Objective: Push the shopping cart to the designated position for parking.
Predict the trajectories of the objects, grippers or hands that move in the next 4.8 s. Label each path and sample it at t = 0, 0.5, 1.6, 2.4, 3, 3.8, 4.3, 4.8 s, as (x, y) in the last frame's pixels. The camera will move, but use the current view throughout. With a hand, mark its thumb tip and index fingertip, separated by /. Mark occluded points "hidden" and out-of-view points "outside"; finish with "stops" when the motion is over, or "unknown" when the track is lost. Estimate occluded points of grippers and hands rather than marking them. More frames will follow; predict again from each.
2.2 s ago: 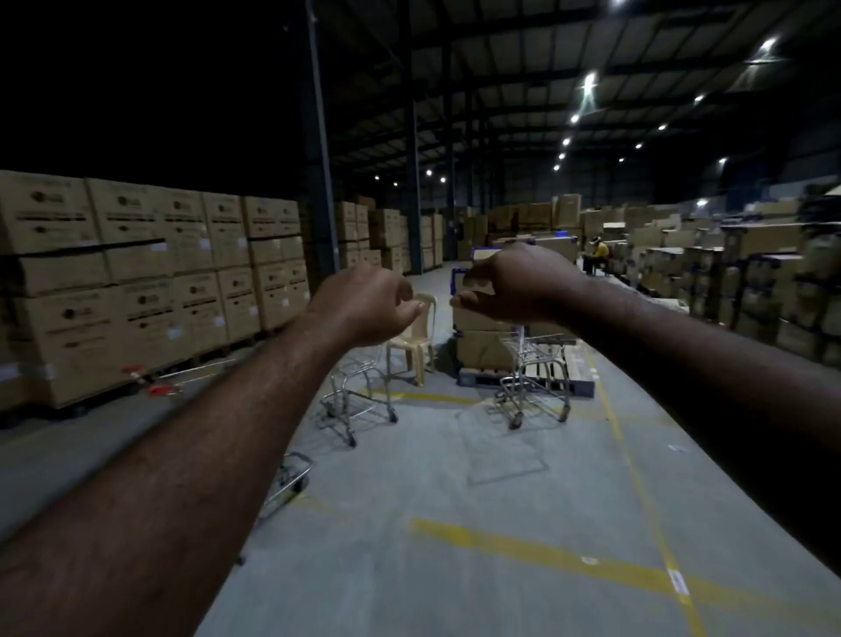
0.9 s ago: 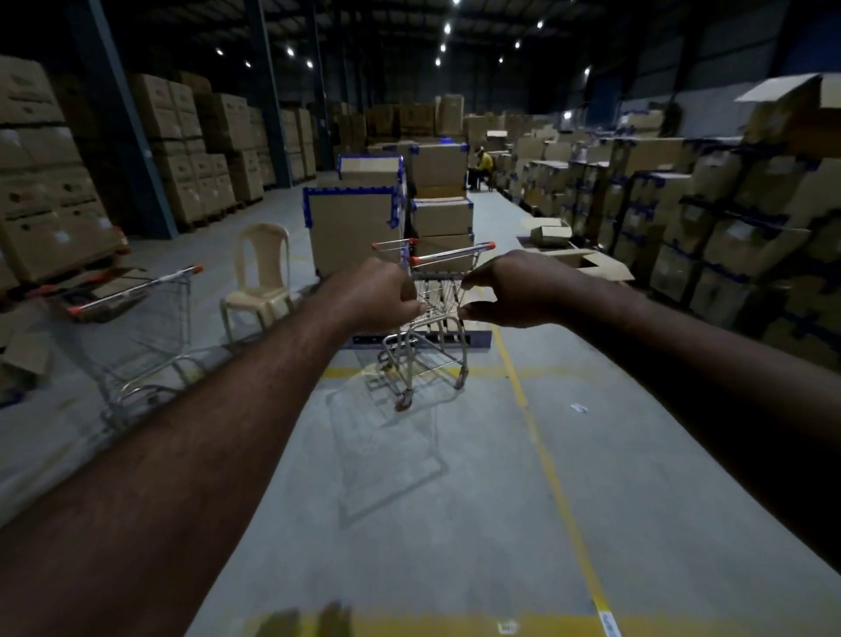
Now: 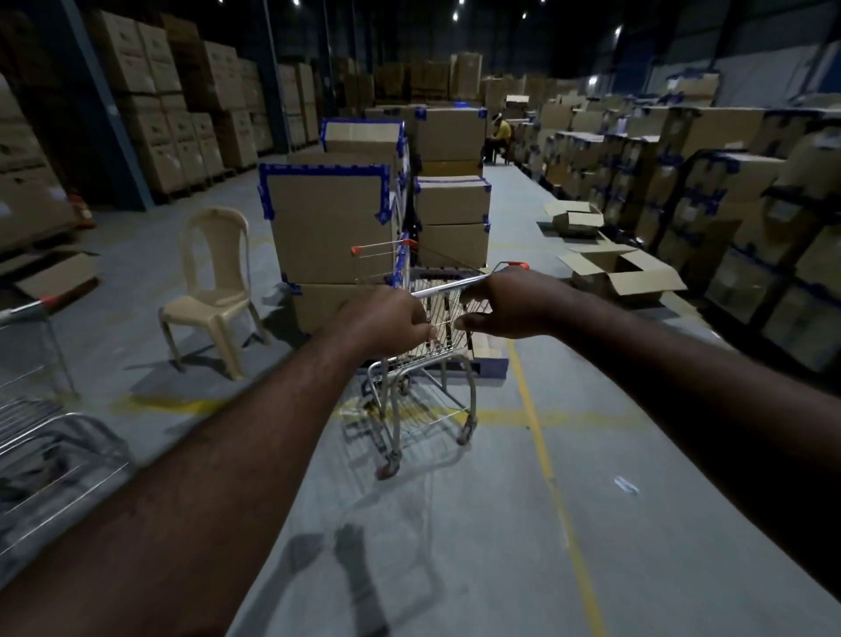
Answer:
metal shopping cart with orange corners: (418, 328) (418, 328) (415, 317) (478, 326) (530, 349) (624, 396) (670, 465) (710, 575)
left hand: (435, 329)/(419, 336) (425, 282)/(416, 289) (453, 278)/(441, 302) (455, 296)/(441, 311) (469, 311)/(449, 318) (527, 332)/(524, 338) (528, 354)/(536, 363) (522, 394)/(510, 395)
right hand: (456, 323)/(460, 298) (438, 279)/(444, 272) (454, 277)/(470, 292) (460, 295)/(472, 315) (472, 310)/(483, 334) (527, 333)/(536, 369) (525, 358)/(526, 397) (521, 407)/(519, 454)

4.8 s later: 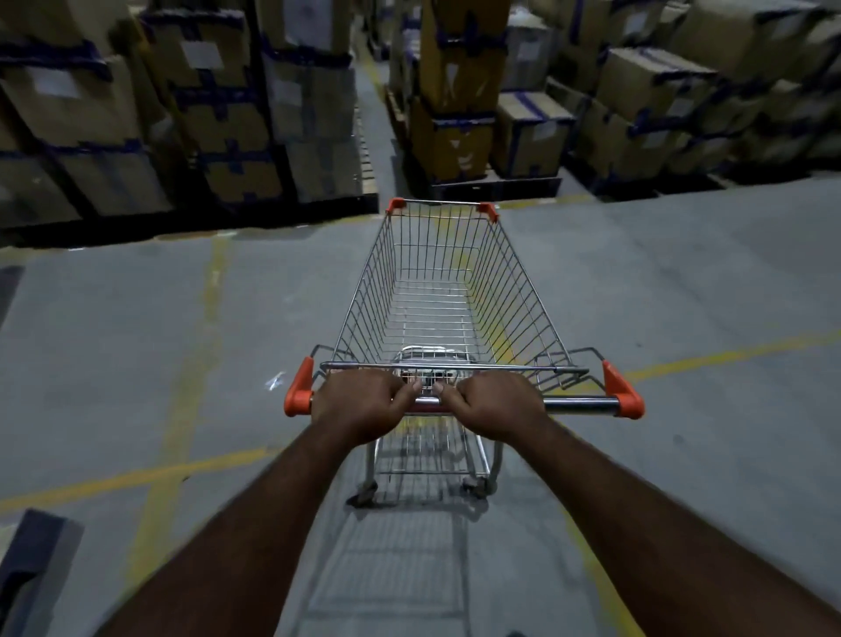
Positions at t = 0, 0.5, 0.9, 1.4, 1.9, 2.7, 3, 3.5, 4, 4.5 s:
metal shopping cart with orange corners: (438, 315) (568, 317) (686, 324) outside outside outside outside outside outside outside
left hand: (421, 380)/(391, 408) (546, 383)/(507, 395) (638, 376)/(596, 389) (773, 371)/(716, 374) outside/(839, 339) outside outside outside outside outside
right hand: (435, 385)/(466, 402) (561, 389)/(583, 414) (659, 390)/(670, 416) (809, 401)/(811, 426) outside outside outside outside outside outside

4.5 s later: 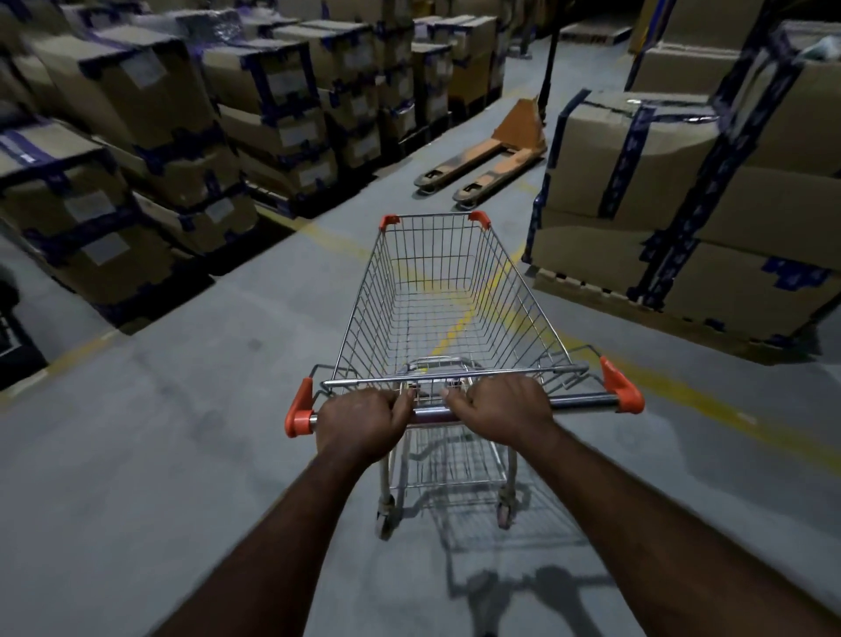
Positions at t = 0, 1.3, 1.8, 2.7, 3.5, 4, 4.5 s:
metal shopping cart with orange corners: (440, 326) (433, 152) (420, 125) (347, 100) (331, 85) (332, 85) (341, 90)
left hand: (412, 388)/(391, 410) (437, 193)/(423, 215) (424, 165)/(413, 189) (365, 128)/(361, 143) (355, 113)/(352, 126) (354, 109)/(353, 118) (321, 104)/(300, 107)
right hand: (441, 387)/(479, 404) (447, 188)/(470, 203) (432, 159)/(446, 174) (371, 123)/(386, 134) (354, 101)/(363, 115) (350, 107)/(361, 116) (322, 99)/(307, 103)

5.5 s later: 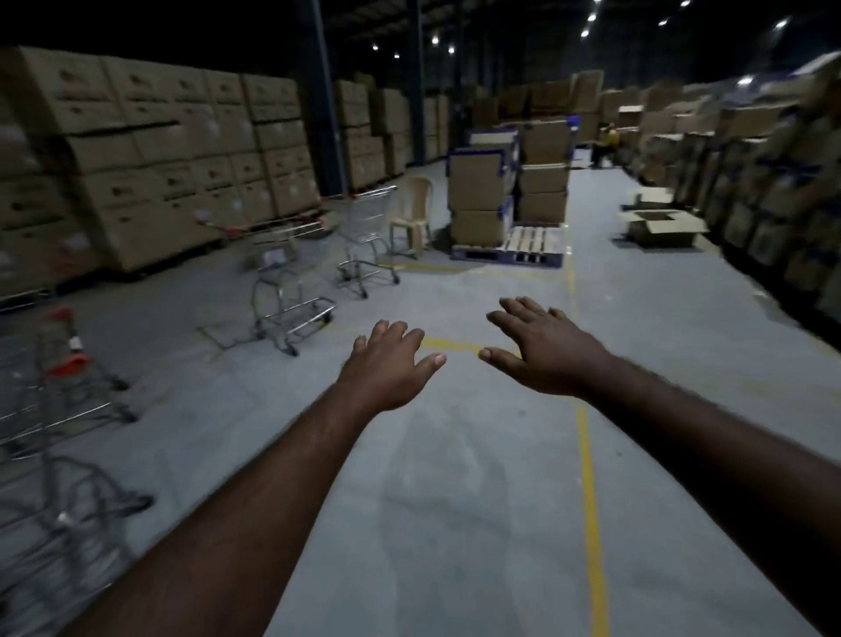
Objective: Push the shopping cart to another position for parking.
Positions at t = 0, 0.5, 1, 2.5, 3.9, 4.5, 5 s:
metal shopping cart with orange corners: (364, 234) (364, 234) (364, 234) (364, 234) (362, 215) (360, 218) (367, 217)
left hand: (438, 353)/(420, 336) (416, 268)/(401, 258) (397, 233)/(384, 219) (388, 169)/(383, 161) (372, 190)/(369, 194) stops
right hand: (481, 348)/(489, 310) (437, 261)/(442, 238) (418, 221)/(422, 200) (396, 165)/(398, 155) (373, 186)/(375, 187) (373, 191)/(379, 195) (372, 191)/(379, 197)

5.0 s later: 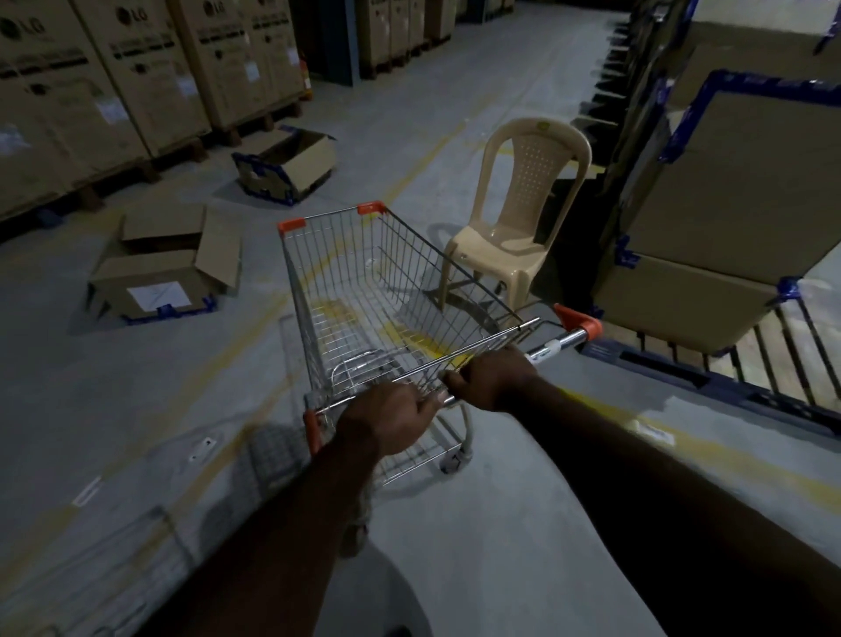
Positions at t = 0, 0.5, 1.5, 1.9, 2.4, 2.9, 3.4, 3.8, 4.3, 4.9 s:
metal shopping cart with orange corners: (388, 328) (433, 331) (612, 377) (694, 402) (801, 449) outside outside outside outside hidden
left hand: (443, 390)/(411, 417) (446, 401)/(422, 419) (631, 482)/(562, 487) (686, 477)/(605, 469) (761, 481)/(680, 457) outside/(783, 539) outside outside outside unknown
right hand: (438, 369)/(470, 388) (457, 405)/(483, 417) (639, 514)/(687, 537) (691, 512)/(747, 557) (763, 507)/(802, 569) outside outside outside outside unknown

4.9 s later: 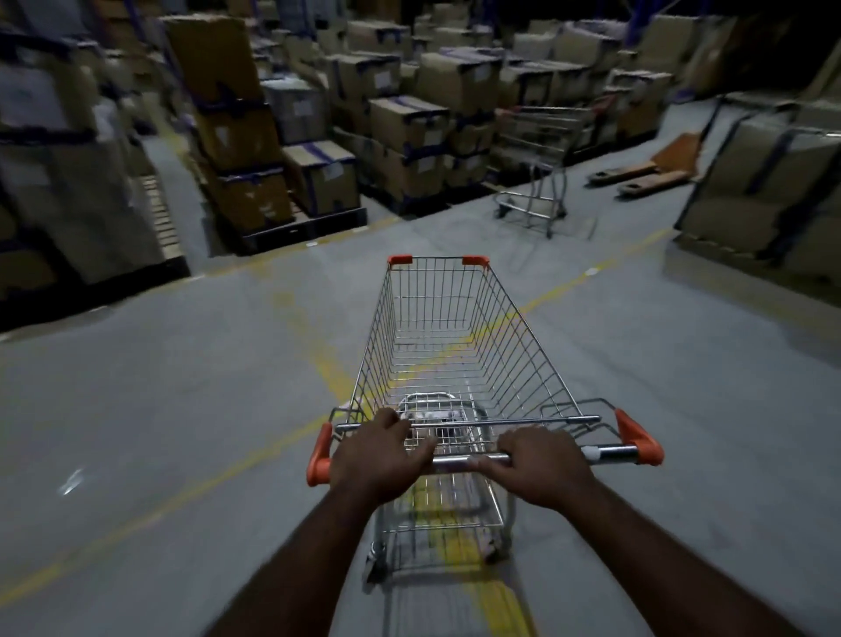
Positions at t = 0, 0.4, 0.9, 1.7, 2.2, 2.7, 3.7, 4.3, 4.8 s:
metal shopping cart with orange corners: (440, 365) (493, 319) (544, 254) (556, 189) (567, 165) (574, 143) (553, 119) (551, 109) (547, 106)
left hand: (436, 434)/(409, 418) (489, 370)/(463, 366) (527, 285)/(500, 289) (540, 209)/(526, 212) (558, 180)/(543, 188) (570, 158)/(554, 168) (556, 129)/(543, 139) (555, 117)/(541, 127) (552, 111)/(540, 126)
right hand: (467, 461)/(506, 459) (517, 381)/(534, 377) (546, 291)/(552, 299) (554, 207)/(563, 219) (573, 177)/(580, 188) (583, 156)/(586, 166) (565, 127)/(567, 136) (562, 116)/(559, 124) (558, 111)/(554, 118)

